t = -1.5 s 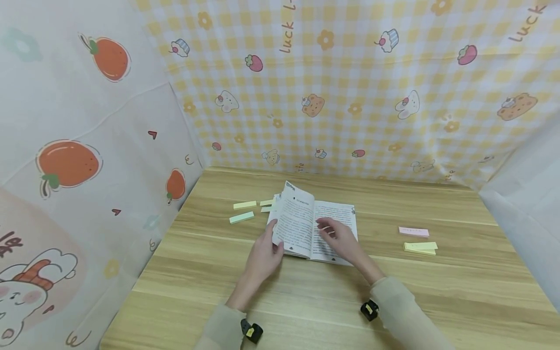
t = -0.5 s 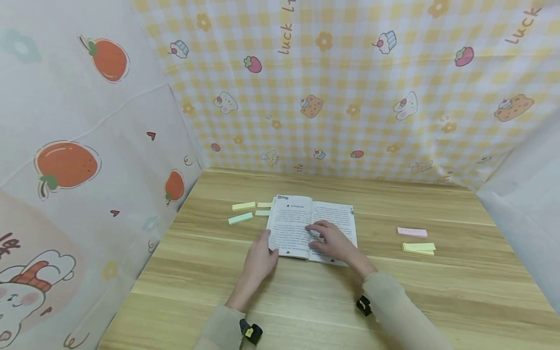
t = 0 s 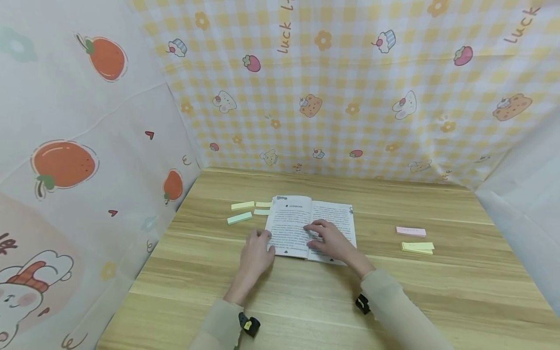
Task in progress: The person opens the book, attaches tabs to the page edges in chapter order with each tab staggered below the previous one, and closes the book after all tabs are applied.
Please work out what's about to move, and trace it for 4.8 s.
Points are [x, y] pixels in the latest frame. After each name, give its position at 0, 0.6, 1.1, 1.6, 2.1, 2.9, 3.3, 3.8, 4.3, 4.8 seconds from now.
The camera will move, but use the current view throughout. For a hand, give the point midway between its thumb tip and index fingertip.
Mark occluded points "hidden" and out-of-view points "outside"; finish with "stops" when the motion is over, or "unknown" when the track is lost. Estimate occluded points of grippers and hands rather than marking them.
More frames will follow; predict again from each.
right hand: [303, 238] [303, 237] [307, 230] [309, 216] [306, 209] [303, 211] [303, 213] [302, 219] [301, 228] [301, 230]

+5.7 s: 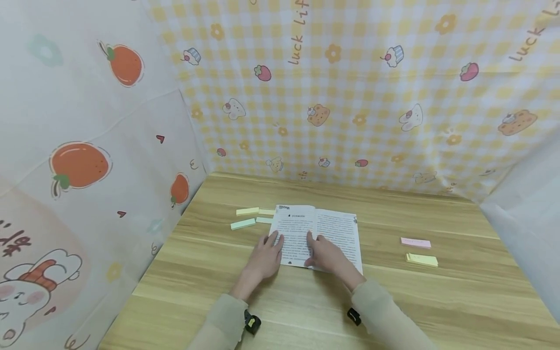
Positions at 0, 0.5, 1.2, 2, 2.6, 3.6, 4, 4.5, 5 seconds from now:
right hand: [303, 251] [303, 254] [309, 253] [333, 236] [359, 225] [393, 216] [404, 216] [415, 223] [420, 235]

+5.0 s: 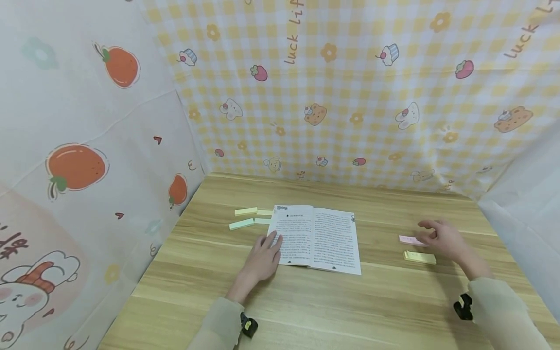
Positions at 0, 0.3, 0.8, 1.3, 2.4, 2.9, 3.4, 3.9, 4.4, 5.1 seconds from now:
pink sticky tab pad: [413, 240] [413, 240] [414, 240] [413, 240] [413, 233] [410, 230] [400, 229] [387, 229] [374, 231] [356, 238]
right hand: [418, 233] [419, 238] [418, 243] [418, 246] [420, 240] [416, 238] [406, 237] [393, 236] [379, 238] [362, 244]

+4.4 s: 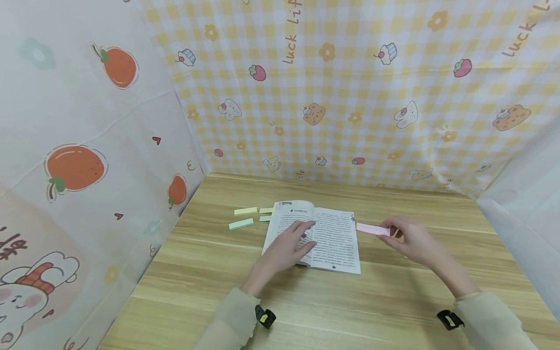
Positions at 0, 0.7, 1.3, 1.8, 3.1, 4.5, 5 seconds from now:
pink sticky tab pad: [374, 229] [356, 237] [346, 239] [346, 238] [342, 239] [304, 226] [289, 222]
left hand: [313, 233] [330, 235] [334, 241] [333, 243] [331, 244] [293, 228] [277, 225]
right hand: [379, 237] [362, 243] [352, 245] [352, 244] [355, 239] [360, 239] [363, 241]

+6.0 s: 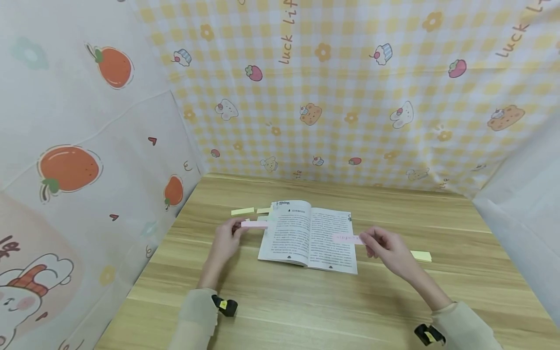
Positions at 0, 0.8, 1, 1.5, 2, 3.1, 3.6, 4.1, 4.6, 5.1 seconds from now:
pink sticky tab pad: [255, 224] [239, 232] stops
single pink sticky tab: [348, 239] [349, 239] [349, 238] [350, 238] [354, 237] [362, 226] [365, 221] [366, 220] [369, 222] [363, 225]
left hand: [243, 226] [229, 233] [226, 234] [224, 238] [224, 238] [231, 225] [251, 219] [275, 220] [294, 222] [316, 223]
right hand: [361, 241] [361, 242] [361, 240] [363, 240] [365, 239] [372, 229] stops

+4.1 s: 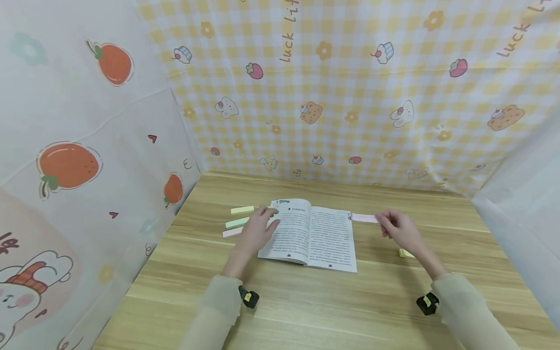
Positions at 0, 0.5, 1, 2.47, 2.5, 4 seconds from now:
single pink sticky tab: [366, 219] [369, 221] [363, 224] [360, 232] stops
left hand: [275, 218] [294, 220] [316, 222] [339, 235] [340, 235] [349, 237]
right hand: [376, 221] [378, 222] [374, 225] [367, 232] stops

